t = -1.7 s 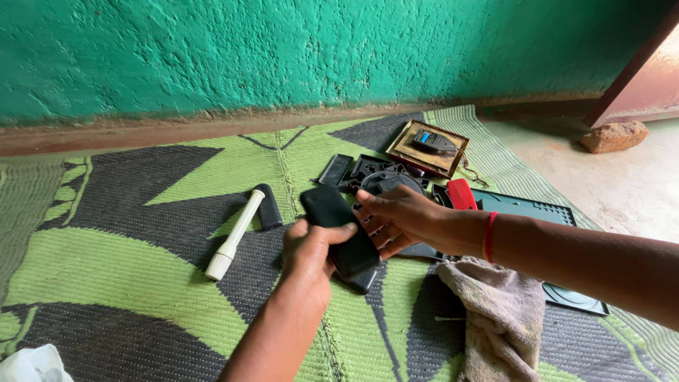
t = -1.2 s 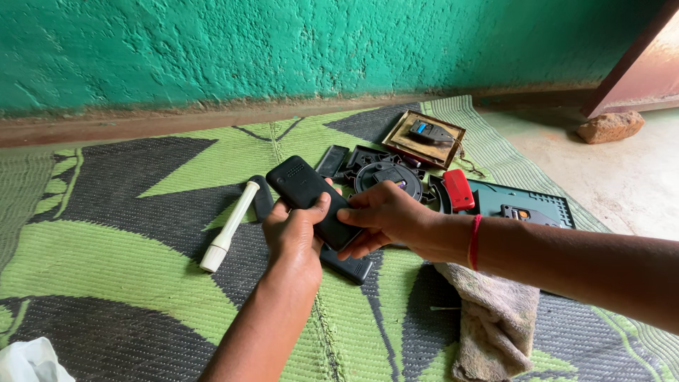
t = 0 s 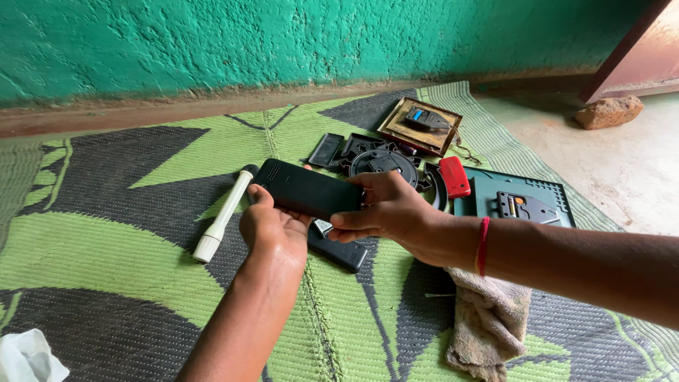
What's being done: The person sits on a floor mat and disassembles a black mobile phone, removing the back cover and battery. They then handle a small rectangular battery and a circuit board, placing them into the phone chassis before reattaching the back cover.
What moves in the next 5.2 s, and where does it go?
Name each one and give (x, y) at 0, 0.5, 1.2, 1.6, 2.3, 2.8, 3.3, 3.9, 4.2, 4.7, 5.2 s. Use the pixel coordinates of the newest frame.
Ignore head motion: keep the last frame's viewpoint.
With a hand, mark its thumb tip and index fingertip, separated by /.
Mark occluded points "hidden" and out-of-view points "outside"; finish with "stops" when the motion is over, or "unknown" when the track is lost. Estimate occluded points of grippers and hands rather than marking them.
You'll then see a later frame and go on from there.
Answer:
black mobile phone: (308, 191) (307, 209) (326, 243) (352, 248) (354, 231) (385, 216) (502, 245) (661, 316) (670, 337) stops
left hand: (247, 184)/(283, 175) (269, 175)/(285, 178) (283, 179)/(314, 187) (316, 167)/(361, 192) (365, 220)/(368, 232) (397, 230)/(392, 224) (511, 255)/(507, 250) (643, 333)/(600, 286) (632, 342)/(597, 295) (599, 311)/(566, 267) (564, 292)/(534, 251)
right hand: (336, 217)/(332, 201) (330, 260)/(334, 171) (325, 295)/(293, 185) (334, 188)/(341, 196) (346, 173)/(352, 188) (373, 200)/(389, 179) (479, 219)/(484, 228) (649, 292)/(667, 305) (655, 312)/outside (634, 293)/outside (653, 336)/(660, 295)

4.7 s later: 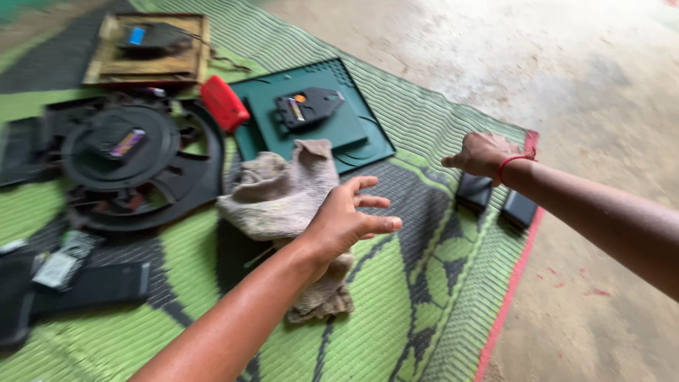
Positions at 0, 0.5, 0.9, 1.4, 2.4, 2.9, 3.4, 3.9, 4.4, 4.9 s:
black mobile phone: (474, 189) (474, 189) (477, 186) (471, 190) (314, 216) (290, 214) (315, 218) (365, 215) (467, 170) (483, 179)
left hand: (403, 225)/(375, 179) (356, 240)/(331, 188) (423, 259)/(410, 191) (409, 270)/(397, 216) (338, 206)/(337, 212) (318, 214)/(302, 209) (313, 195)/(327, 220) (334, 167)/(363, 194) (412, 169)/(408, 188) (398, 174)/(404, 198)
right hand: (441, 162)/(477, 170) (462, 191)/(461, 149) (480, 222)/(476, 153) (474, 226)/(477, 151) (320, 209)/(309, 121) (294, 164)/(292, 166) (320, 149)/(313, 167) (342, 177)/(360, 169) (460, 146)/(475, 154) (478, 158)/(505, 169)

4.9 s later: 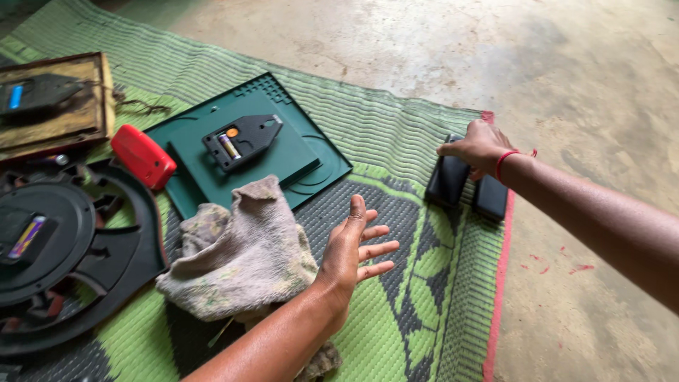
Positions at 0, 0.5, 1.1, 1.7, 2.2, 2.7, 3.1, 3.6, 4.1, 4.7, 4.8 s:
black mobile phone: (449, 174) (451, 193) hidden hidden hidden hidden hidden hidden hidden hidden hidden
left hand: (354, 198)/(370, 214) (262, 228)/(261, 207) outside outside outside outside outside unknown
right hand: (439, 151)/(469, 157) (342, 144)/(355, 128) outside outside outside/(90, 360) outside outside unknown

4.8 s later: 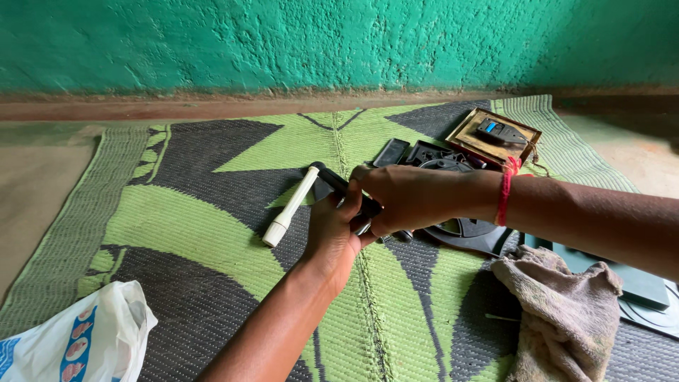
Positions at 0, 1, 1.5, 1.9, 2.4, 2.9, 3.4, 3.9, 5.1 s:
black keypad phone with worn battery label: (363, 206) (373, 223) (395, 245) (378, 230) (352, 232) (365, 226) (373, 197) (383, 203) (406, 218)
left hand: (357, 182)/(366, 188) (328, 167)/(365, 181) (342, 175)/(379, 181) (332, 176)/(372, 205) (307, 186)/(345, 218) (342, 194)/(361, 207) (384, 211)/(390, 203) (410, 217)/(411, 213) (421, 222)/(417, 212)
right hand: (363, 241)/(361, 202) (348, 203)/(361, 177) (352, 215)/(379, 213) (354, 210)/(366, 207) (378, 252)/(353, 240) (396, 248)/(361, 221) (402, 225)/(385, 199) (416, 250)/(390, 216) (409, 204)/(403, 210)

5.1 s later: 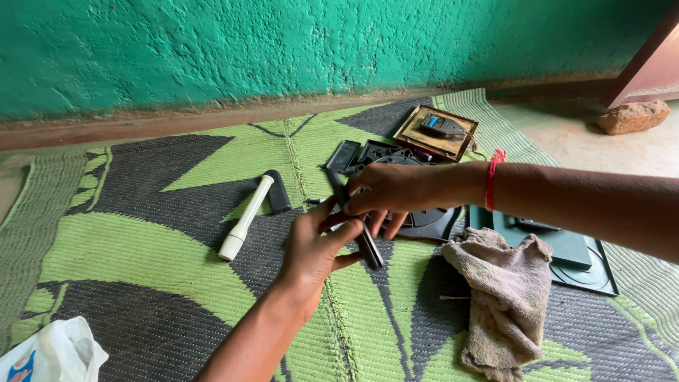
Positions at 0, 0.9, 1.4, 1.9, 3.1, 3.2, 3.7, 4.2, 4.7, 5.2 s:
black keypad phone with worn battery label: (354, 220) (367, 249) (352, 247) (360, 252) (368, 255) (356, 239) (317, 234) (304, 233) (315, 222) (324, 229)
left hand: (361, 222)/(359, 213) (379, 239)/(365, 224) (358, 242)/(349, 224) (331, 219)/(353, 221) (317, 191)/(344, 194) (303, 194)/(332, 203) (263, 199)/(282, 226) (251, 215)/(298, 231) (330, 212)/(311, 215) (311, 213)/(322, 217)
right hand: (350, 206)/(347, 213) (336, 225)/(350, 219) (336, 216)/(325, 203) (336, 225)/(338, 221) (318, 215)/(337, 206) (323, 210)/(328, 200) (351, 251)/(324, 244) (345, 251)/(295, 211) (339, 226)/(322, 200) (339, 216)/(317, 192)

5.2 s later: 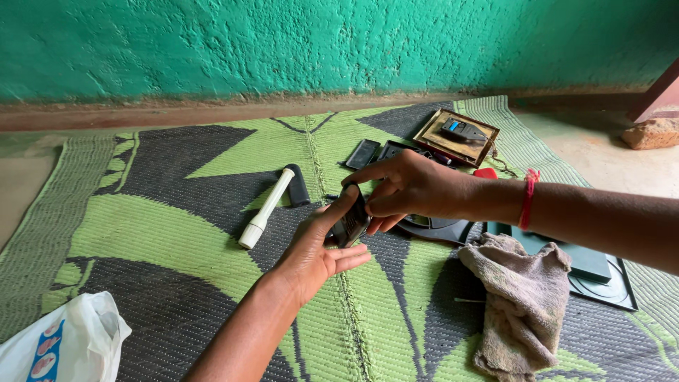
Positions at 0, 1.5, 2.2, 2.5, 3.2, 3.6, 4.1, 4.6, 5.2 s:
black keypad phone with worn battery label: (350, 219) (332, 211) (321, 226) (342, 226) (373, 221) (386, 228) (394, 209) (393, 215) (390, 260)
black phone back cover: hidden (382, 198) (396, 254) (391, 283) stops
left hand: (342, 202)/(346, 209) (312, 187)/(345, 204) (296, 212)/(327, 210) (327, 227)/(340, 212) (367, 228)/(378, 217) (379, 215)/(377, 215) (413, 205)/(380, 212) (412, 202)/(379, 202) (383, 227)/(376, 215)
right hand: (368, 206)/(345, 182) (397, 191)/(372, 181) (417, 228)/(380, 223) (408, 226)/(387, 206) (394, 217)/(387, 218) (404, 220)/(381, 210) (426, 217)/(394, 215) (418, 217)/(388, 211) (406, 238)/(388, 249)

